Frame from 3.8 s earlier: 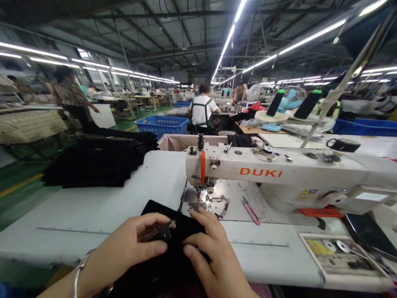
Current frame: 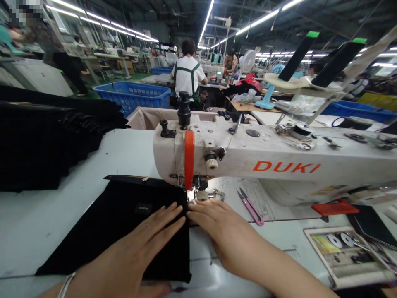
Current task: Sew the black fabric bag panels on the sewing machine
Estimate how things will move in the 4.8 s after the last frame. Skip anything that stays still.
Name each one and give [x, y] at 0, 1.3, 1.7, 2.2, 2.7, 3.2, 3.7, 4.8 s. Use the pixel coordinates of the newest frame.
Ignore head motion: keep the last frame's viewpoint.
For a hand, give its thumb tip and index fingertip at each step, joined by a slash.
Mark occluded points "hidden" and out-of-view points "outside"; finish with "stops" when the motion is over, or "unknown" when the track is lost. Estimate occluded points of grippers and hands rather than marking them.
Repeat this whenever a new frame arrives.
black zippered fabric bag panel: [127, 223] [132, 223] [128, 225] [132, 210] [136, 210] [136, 210] [136, 208] [135, 206]
left hand: [164, 280]/[181, 219] [146, 259]/[178, 244] [156, 257]/[192, 230] [167, 238]/[190, 220] [164, 256]/[184, 255] [161, 260]/[184, 258] [162, 253]/[182, 249] [174, 256]/[186, 256]
right hand: [211, 235]/[186, 218] [186, 274]/[185, 269] [182, 272]/[187, 283] [182, 256]/[182, 264] [188, 261]/[187, 268] [189, 265]/[187, 271] [188, 264]/[185, 271] [187, 263]/[188, 270]

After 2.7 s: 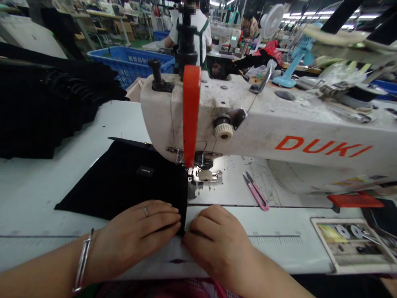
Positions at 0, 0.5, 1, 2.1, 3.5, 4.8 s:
black zippered fabric bag panel: [131, 186] [132, 185] [131, 184] [130, 182] [133, 166] [119, 147]
left hand: [162, 231]/[182, 232] [159, 235]/[182, 235] [160, 229]/[180, 227] [171, 234]/[183, 233] [171, 210]/[182, 209] [163, 166]/[183, 167]
right hand: [186, 238]/[185, 244] [186, 241]/[185, 247] [186, 241]/[182, 246] [185, 239]/[185, 246] [189, 223]/[180, 214] [211, 182]/[207, 184]

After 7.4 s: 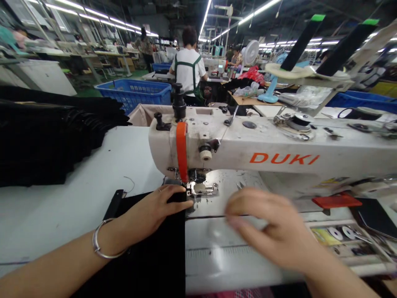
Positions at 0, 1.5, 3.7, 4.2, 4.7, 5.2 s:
black zippered fabric bag panel: [149, 248] [145, 246] hidden [140, 221] [147, 192] [145, 172]
left hand: [167, 205]/[191, 203] [102, 216]/[107, 197] unknown

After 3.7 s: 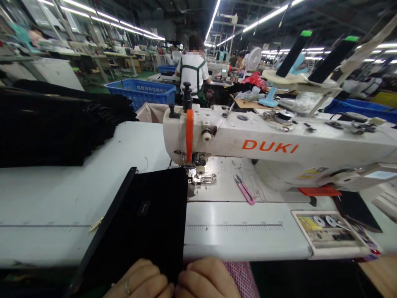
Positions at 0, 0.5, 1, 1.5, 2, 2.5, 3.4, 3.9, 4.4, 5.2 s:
black zippered fabric bag panel: hidden [148, 198] [154, 176] [153, 160] [154, 149] [151, 150] [133, 210] [147, 220] [139, 204] [144, 184]

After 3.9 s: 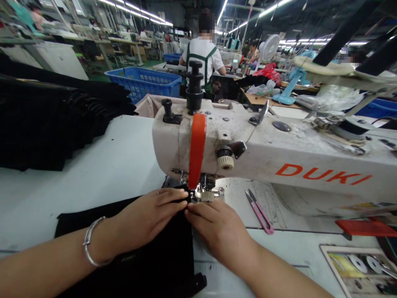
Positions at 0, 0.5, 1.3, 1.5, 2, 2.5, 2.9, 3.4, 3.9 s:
black zippered fabric bag panel: [133, 252] [124, 231] [133, 200] [139, 185] [139, 171] [136, 172] [136, 172] [140, 169] [141, 168]
left hand: [172, 211]/[189, 206] [167, 272]/[189, 235] [173, 240]/[188, 226] [176, 225]/[188, 215] [179, 202]/[190, 195] [180, 199]/[185, 202] [184, 197]/[188, 202] [184, 188]/[188, 194] [184, 187]/[189, 193]
right hand: [192, 219]/[184, 214] [194, 273]/[196, 283] [197, 234]/[184, 233] [200, 221]/[185, 218] [202, 209]/[192, 206] [197, 204]/[197, 206] [195, 203]/[189, 204] [196, 198]/[190, 199] [196, 198]/[190, 197]

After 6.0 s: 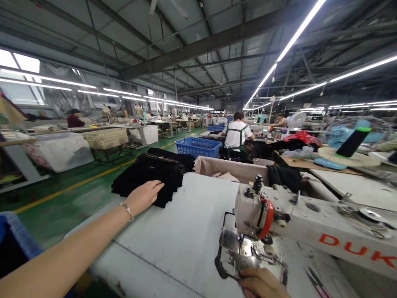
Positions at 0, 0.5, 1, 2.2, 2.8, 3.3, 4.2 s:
black zippered fabric bag panel: [152, 175] [150, 175] [178, 287] outside outside outside [204, 256]
left hand: [163, 193]/[164, 186] [165, 182]/[161, 180] [201, 255]/[206, 241] outside outside [203, 297]/outside [226, 249]/[241, 250]

